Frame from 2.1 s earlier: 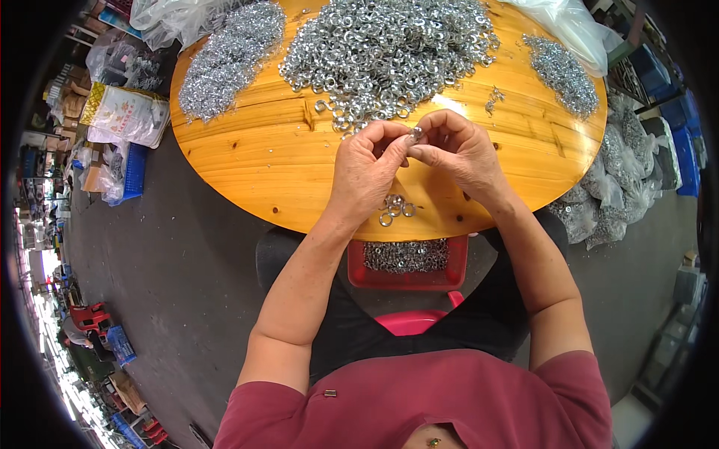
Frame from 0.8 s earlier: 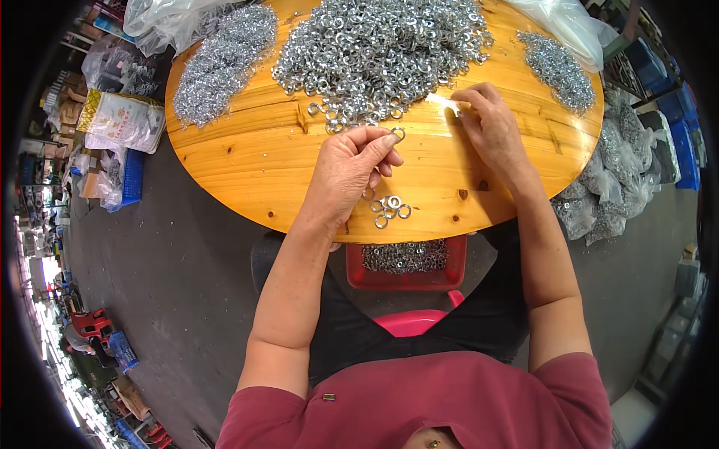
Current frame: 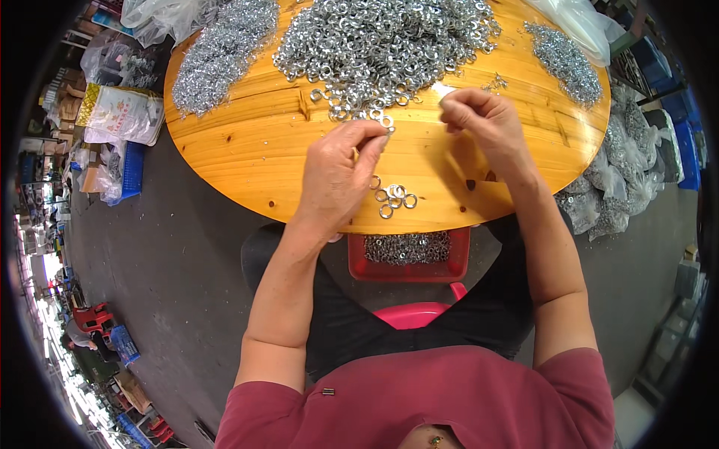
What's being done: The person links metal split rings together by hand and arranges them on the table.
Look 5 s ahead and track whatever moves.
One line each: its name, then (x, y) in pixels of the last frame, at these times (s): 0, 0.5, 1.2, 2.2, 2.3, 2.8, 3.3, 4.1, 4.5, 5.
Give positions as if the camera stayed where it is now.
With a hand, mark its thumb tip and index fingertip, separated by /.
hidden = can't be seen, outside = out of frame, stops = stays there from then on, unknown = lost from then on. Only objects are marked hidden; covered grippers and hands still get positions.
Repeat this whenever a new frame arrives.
silver split ring: hidden (347, 152) (347, 152) (347, 152) (347, 152) (347, 152) (347, 152) (356, 186) stops
silver split ring: hidden (362, 147) (362, 147) (362, 147) (362, 147) (362, 147) (362, 147) (362, 147) (362, 147) (377, 148)
left hand: (379, 146)/(383, 141) (351, 176)/(345, 180) (371, 195)/(364, 196) (320, 149)/(319, 138) (320, 150)/(319, 138) (331, 150)/(331, 141) (354, 160)/(351, 152) (356, 175)/(356, 168) (364, 167)/(364, 159) (361, 149)/(361, 140)
right hand: (439, 112)/(437, 114) (414, 109)/(426, 104) (484, 98)/(486, 94) (353, 148)/(348, 131) (349, 148)/(347, 134) (389, 127)/(390, 123) (462, 106)/(471, 109) (460, 108)/(477, 117) (464, 99)/(470, 99) (398, 145)/(389, 135)

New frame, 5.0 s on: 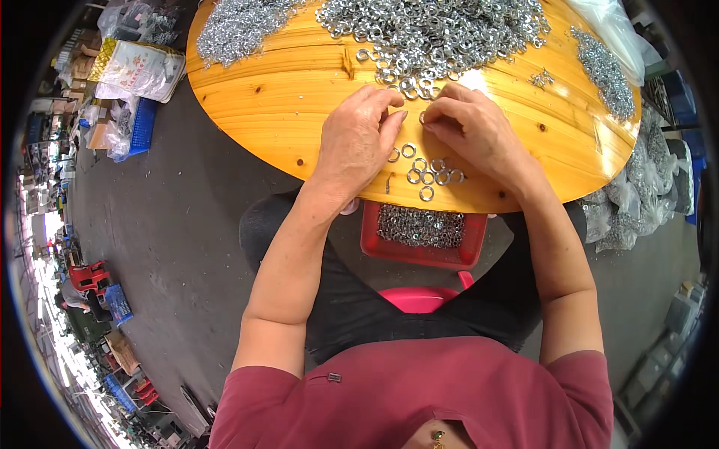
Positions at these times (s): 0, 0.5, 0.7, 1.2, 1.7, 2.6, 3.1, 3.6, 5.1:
silver split ring: (425, 118) (434, 137) (437, 144) stops
silver split ring: hidden (435, 95) (434, 99) (433, 97) (436, 105) (449, 110) (443, 104) (457, 104) (418, 119)
left hand: (401, 118)/(402, 109) (420, 138)/(414, 133) (412, 138)/(406, 133) (425, 104)/(424, 104) (425, 102)/(419, 115) (426, 111)/(431, 105) (432, 112)/(438, 116) (446, 110)/(452, 116) (398, 132)/(394, 128)
right hand: (438, 120)/(431, 108) (437, 102)/(434, 93) (442, 108)/(438, 101) (443, 109)/(440, 102) (447, 110)/(441, 104) (453, 107)/(448, 94) (454, 105)/(453, 96) (472, 100)/(470, 92) (514, 90)/(513, 84)

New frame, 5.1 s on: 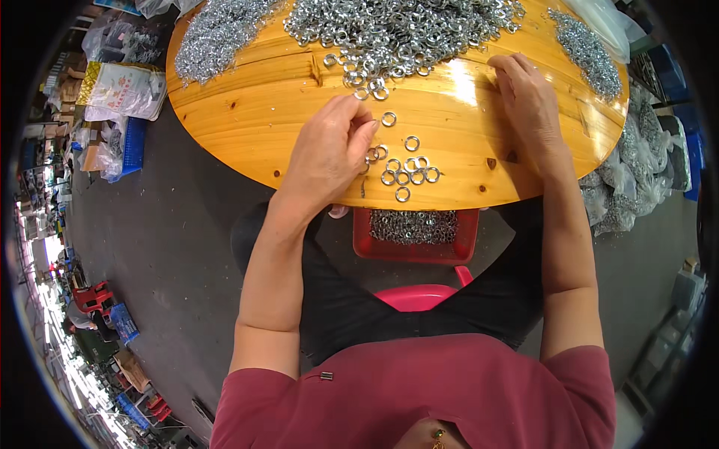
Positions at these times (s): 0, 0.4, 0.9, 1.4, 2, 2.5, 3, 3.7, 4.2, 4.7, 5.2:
silver split ring: (412, 144) (408, 161) hidden hidden hidden hidden hidden hidden hidden hidden hidden
silver split ring: hidden hidden hidden hidden hidden (353, 94) (349, 107) (344, 126) stops
left hand: (371, 134)/(368, 130) (360, 143)/(361, 133) (354, 131)/(354, 124) (389, 124)/(389, 113) (363, 122)/(364, 115) (360, 107)/(361, 96) (353, 98)/(353, 97) (341, 103)/(341, 102) (344, 87)/(340, 87) (318, 115)/(320, 117) (318, 110)/(320, 111)
right hand: (492, 79)/(490, 73) (436, 144)/(421, 137) (422, 146)/(411, 139) (457, 98)/(457, 90) (429, 112)/(418, 105) (406, 113)/(389, 104) (402, 111)/(385, 98) (412, 109)/(399, 99) (395, 95)/(381, 86) (387, 108)/(366, 97) (450, 103)/(432, 91)

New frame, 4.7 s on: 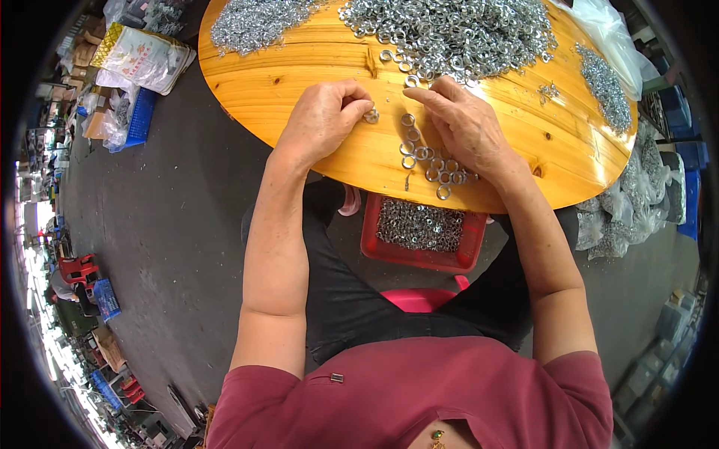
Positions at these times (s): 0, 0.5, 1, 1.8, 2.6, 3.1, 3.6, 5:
silver split ring: (371, 114) (374, 119) (374, 119) (374, 119) (374, 119) (374, 119) (374, 119) (394, 133)
left hand: (365, 106)/(364, 109) (366, 102)/(366, 103) (402, 77)/(401, 76) (382, 93)/(381, 95) (420, 103)/(420, 102) (368, 90)/(368, 89) (366, 86)/(365, 84) (385, 129)/(381, 121)
right hand: (431, 112)/(414, 98) (484, 117)/(470, 103) (444, 106)/(434, 91) (448, 113)/(444, 102) (450, 114)/(452, 109) (483, 109)/(474, 100) (443, 126)/(430, 119) (473, 115)/(469, 106)

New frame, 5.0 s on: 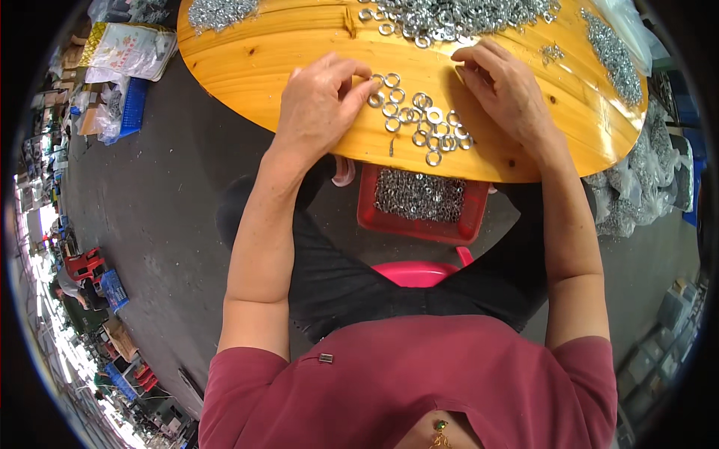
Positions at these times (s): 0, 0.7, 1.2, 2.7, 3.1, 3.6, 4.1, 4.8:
silver split ring: (375, 99) (373, 118) (373, 118) (373, 118) (373, 118) (373, 118) hidden hidden
left hand: (368, 95)/(363, 87) (366, 89)/(362, 90) (387, 67)/(393, 64) (419, 76)/(419, 73) (381, 71)/(387, 68) (370, 83)/(376, 77) (403, 99)/(405, 97) (415, 80)/(419, 75)
right hand: (466, 78)/(461, 68) (458, 73)/(457, 64) (449, 72)/(455, 66) (509, 85)/(508, 73) (535, 86)/(531, 74) (436, 95)/(407, 66) (559, 98)/(555, 87) (495, 66)/(497, 60)

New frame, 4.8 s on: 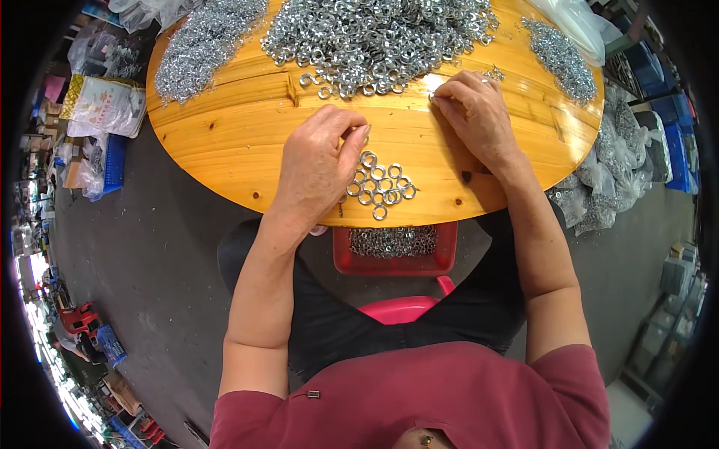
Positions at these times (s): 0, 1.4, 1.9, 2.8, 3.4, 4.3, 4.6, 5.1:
silver split ring: (408, 192) (408, 192) (408, 192) (416, 224) hidden hidden hidden hidden
silver split ring: hidden hidden hidden hidden hidden (401, 129) (410, 139) (410, 162)
left hand: (357, 134)/(360, 129) (360, 151)/(361, 149) (366, 149)/(360, 148) (362, 147)/(352, 132) (385, 175)/(383, 169) (381, 127)/(381, 117) (378, 142)/(376, 132) (376, 150)/(374, 142)
right hand: (438, 100)/(439, 94) (477, 78)/(482, 77) (457, 78)/(462, 76) (399, 159)/(389, 151) (420, 130)/(410, 116) (420, 133)/(415, 122) (418, 143)/(412, 130) (415, 136)/(408, 128)

